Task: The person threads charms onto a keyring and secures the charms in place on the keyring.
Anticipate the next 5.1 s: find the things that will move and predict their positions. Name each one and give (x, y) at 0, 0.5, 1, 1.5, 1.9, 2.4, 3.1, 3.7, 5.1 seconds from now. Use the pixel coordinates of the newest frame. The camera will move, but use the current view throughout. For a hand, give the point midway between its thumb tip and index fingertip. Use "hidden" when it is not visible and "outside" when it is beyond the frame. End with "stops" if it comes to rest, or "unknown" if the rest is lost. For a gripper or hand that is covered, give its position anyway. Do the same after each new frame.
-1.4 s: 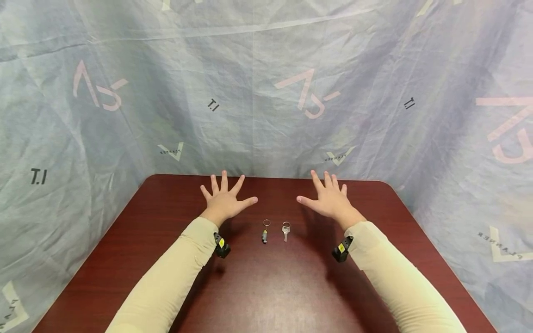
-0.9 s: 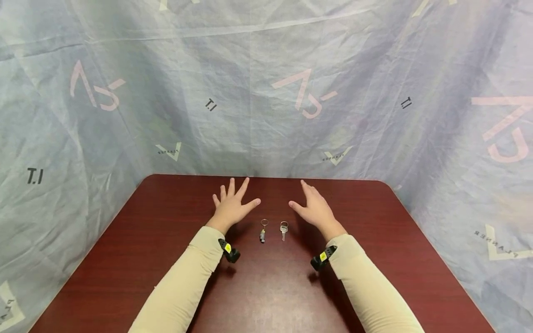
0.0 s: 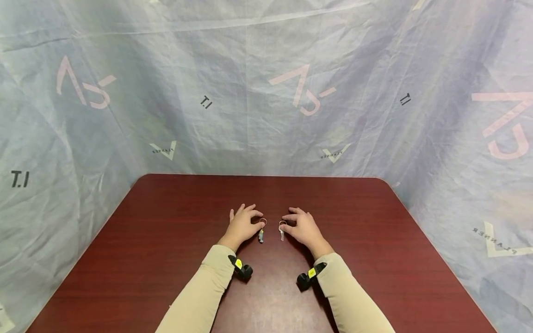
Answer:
small figurine charm with ring: (261, 234) (261, 232) (262, 233) (263, 231) (268, 224) (270, 221) (270, 218) (266, 217) (266, 219)
silver key with ring: (281, 230) (285, 231) (284, 228) (278, 225) (276, 220) (274, 214) stops
left hand: (264, 220) (263, 224) (267, 222) (272, 222) (271, 216) (273, 213) stops
right hand: (282, 223) (284, 224) (281, 220) (279, 217) (278, 213) (277, 210) (276, 207) stops

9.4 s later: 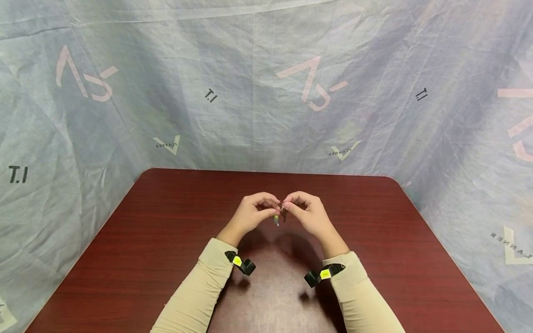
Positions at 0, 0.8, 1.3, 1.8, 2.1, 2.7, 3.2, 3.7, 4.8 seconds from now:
left hand: (280, 208) (277, 214) (277, 215) (277, 215) (277, 216) (276, 211) (276, 210) (275, 207) (271, 215)

